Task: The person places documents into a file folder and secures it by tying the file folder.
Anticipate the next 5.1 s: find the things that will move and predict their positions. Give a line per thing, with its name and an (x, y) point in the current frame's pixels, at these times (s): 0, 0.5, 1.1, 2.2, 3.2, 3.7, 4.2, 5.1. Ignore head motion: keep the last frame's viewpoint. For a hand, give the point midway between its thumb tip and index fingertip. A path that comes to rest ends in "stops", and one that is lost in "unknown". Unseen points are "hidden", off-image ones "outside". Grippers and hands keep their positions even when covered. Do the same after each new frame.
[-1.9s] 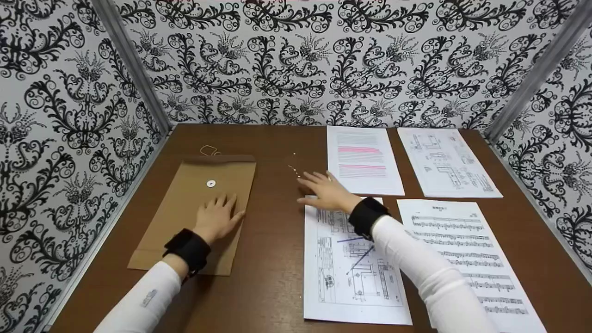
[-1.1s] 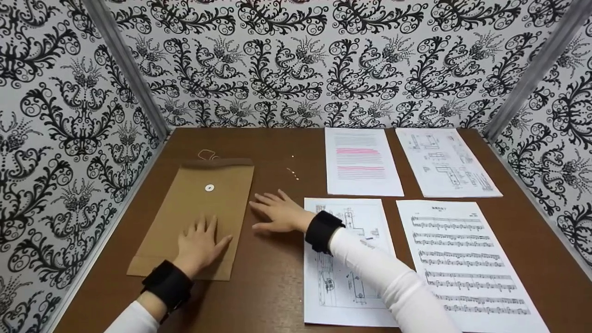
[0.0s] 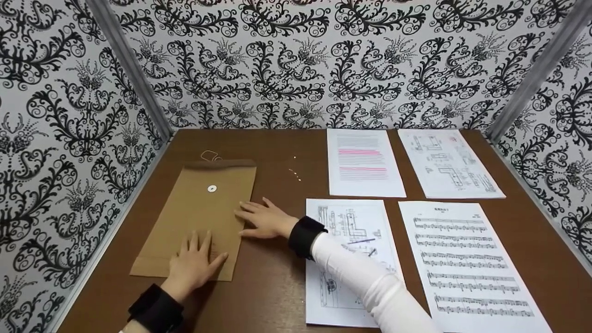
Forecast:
brown paper file envelope with string tie: (199, 216) (199, 217) (201, 217) (210, 218) (220, 218) stops
left hand: (220, 246) (219, 248) (218, 249) (215, 243) (215, 233) (215, 233) (215, 233) (213, 225)
right hand: (238, 225) (239, 229) (242, 233) (244, 245) (242, 257) (252, 232) (258, 220) (255, 234)

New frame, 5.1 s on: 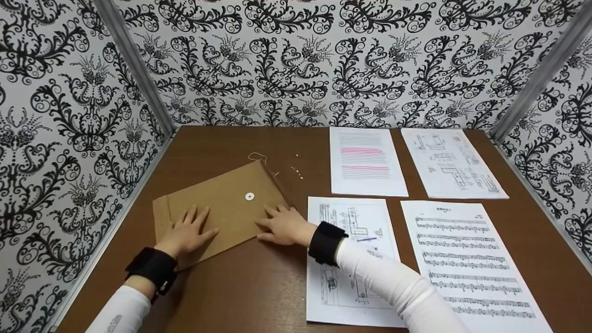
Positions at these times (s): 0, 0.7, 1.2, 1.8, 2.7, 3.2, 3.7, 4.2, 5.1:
right hand: (257, 231) (250, 252) (246, 261) (259, 243) (283, 224) (283, 219) (286, 223) (285, 215) (281, 205)

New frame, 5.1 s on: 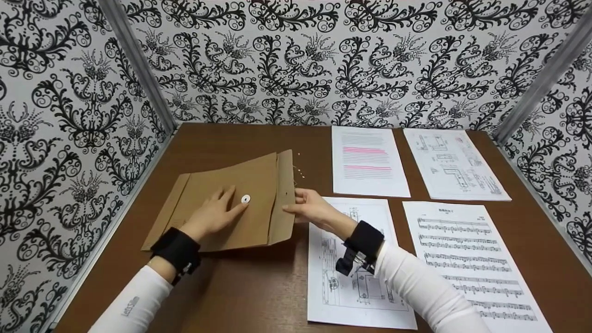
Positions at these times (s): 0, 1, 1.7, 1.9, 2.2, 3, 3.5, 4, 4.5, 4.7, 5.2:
left hand: (241, 197) (269, 191) (267, 186) (265, 181) (261, 178) (261, 180) (259, 175) (258, 176) (265, 182) (268, 186) (272, 195)

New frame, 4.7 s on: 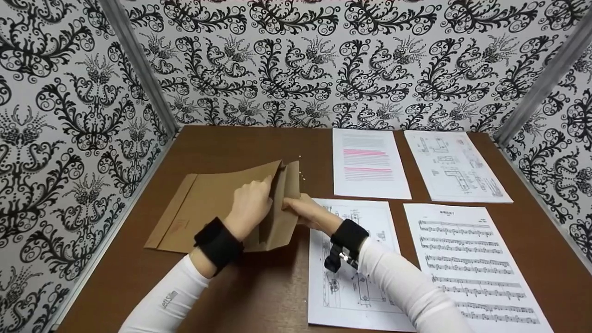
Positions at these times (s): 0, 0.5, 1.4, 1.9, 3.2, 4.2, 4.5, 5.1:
left hand: (269, 188) (273, 197) (276, 213) (276, 216) (284, 223) (305, 245) (315, 252) (321, 265)
right hand: (283, 210) (283, 211) (287, 209) (285, 207) (309, 211) (359, 217) (376, 219) (397, 231)

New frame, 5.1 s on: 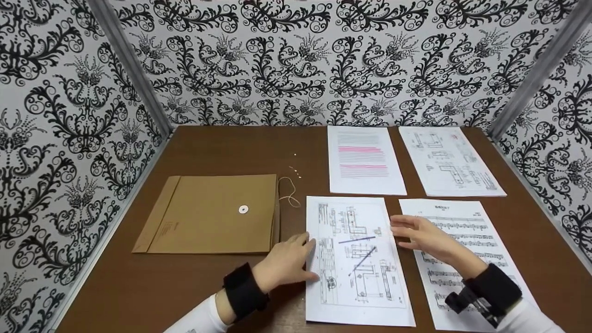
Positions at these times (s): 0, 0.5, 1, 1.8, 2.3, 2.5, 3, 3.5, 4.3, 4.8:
right hand: (392, 227) (395, 230) (396, 229) (396, 226) (397, 226) (395, 227) (385, 231) (380, 237) (381, 233) (384, 231)

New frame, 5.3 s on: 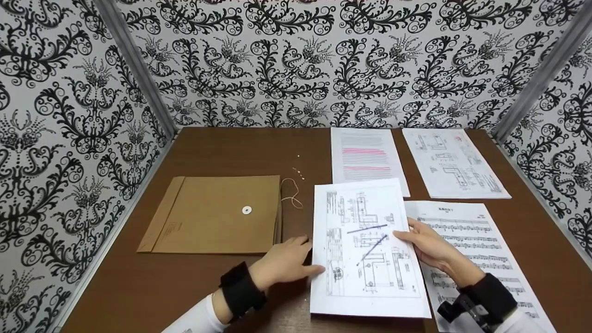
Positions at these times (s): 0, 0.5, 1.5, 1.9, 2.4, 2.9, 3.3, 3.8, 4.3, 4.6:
technical drawing sheets with blue lines: (365, 244) (365, 244) (365, 244) (365, 244) (365, 244) (338, 224) (339, 226) (339, 230) (338, 229) (339, 225)
left hand: (323, 258) (326, 248) (316, 226) (312, 221) (308, 219) (304, 218) stops
right hand: (390, 229) (391, 226) (382, 212) (380, 207) (381, 204) (387, 197) (391, 194) (392, 194) (389, 195) (394, 193)

